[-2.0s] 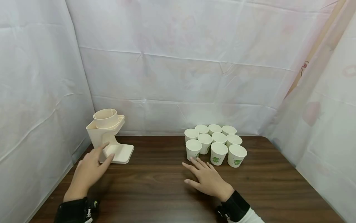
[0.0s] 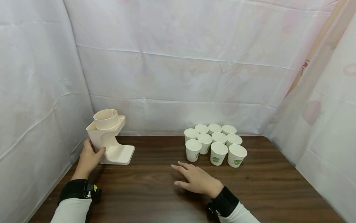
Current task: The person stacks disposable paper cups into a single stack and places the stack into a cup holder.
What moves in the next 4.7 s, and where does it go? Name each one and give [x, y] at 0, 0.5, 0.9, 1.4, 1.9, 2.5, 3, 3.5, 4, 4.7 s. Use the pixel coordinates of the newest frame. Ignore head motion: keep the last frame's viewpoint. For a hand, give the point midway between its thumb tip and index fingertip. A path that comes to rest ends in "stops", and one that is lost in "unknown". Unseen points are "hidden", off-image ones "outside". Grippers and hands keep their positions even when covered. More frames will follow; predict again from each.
cream plastic cup holder: [107, 134] [111, 136] [115, 137] [121, 138] [127, 140] stops
left hand: [94, 143] [97, 145] [103, 146] [109, 148] [115, 151] [117, 153] [115, 160] [119, 165] [128, 166] [142, 169]
right hand: [172, 175] [176, 174] [181, 174] [189, 173] [196, 174] [199, 174] [200, 170] [201, 169] [202, 165] [210, 154]

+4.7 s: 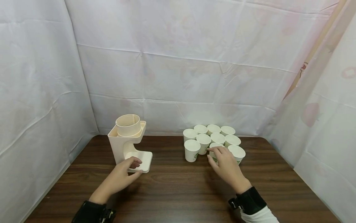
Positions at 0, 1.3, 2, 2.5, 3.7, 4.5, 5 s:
white paper cup with green logo: [216, 152] [214, 155] [214, 156] [211, 160] [193, 169] [186, 172] [183, 173]
left hand: [140, 168] [155, 170] [159, 171] [167, 169] [183, 169] [186, 169] [187, 170]
right hand: [208, 155] [211, 146] [211, 148] [206, 152] [188, 161] [180, 165] [177, 167]

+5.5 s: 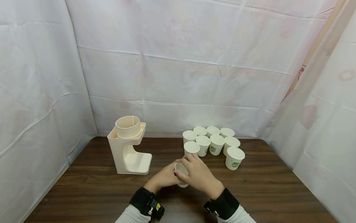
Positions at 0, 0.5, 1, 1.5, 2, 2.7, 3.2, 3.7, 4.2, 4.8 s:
white paper cup with green logo: [235, 159] [235, 159] [235, 159] [235, 159] [235, 159] [232, 159] [232, 160] [233, 163] [231, 164] [226, 161]
right hand: [175, 168] [179, 165] [192, 156] [211, 149] [225, 148] [226, 150] [226, 152] [226, 156] [224, 157] [220, 153]

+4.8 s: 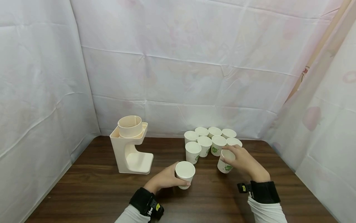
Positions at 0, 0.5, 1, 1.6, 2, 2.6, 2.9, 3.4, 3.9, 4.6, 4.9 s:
white paper cup with green logo: [226, 162] [219, 156] [210, 150] [197, 155] [190, 159] [187, 164] [185, 168] [183, 171] stops
right hand: [222, 154] [216, 149] [209, 146] [195, 152] [185, 158] [181, 163] [179, 168] [178, 172] [178, 174] [179, 167] [181, 163]

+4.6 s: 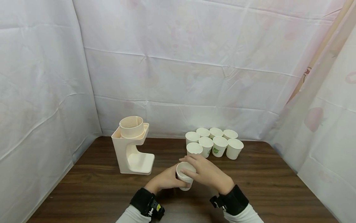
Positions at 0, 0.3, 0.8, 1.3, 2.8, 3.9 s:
white paper cup with green logo: [194, 150] [194, 150] [194, 150] [194, 150] [191, 157] [195, 162]
right hand: [180, 167] [182, 164] [189, 156] [190, 151] [186, 155] [191, 160]

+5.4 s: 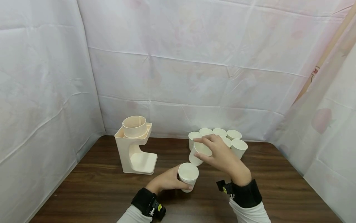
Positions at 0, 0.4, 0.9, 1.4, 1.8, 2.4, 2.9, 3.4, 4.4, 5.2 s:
white paper cup with green logo: [200, 154] [194, 160] [190, 166] [188, 170] stops
right hand: [194, 149] [187, 156] [183, 162] [181, 169] [179, 175] [178, 175] [184, 162] [196, 150] [202, 146] [202, 143]

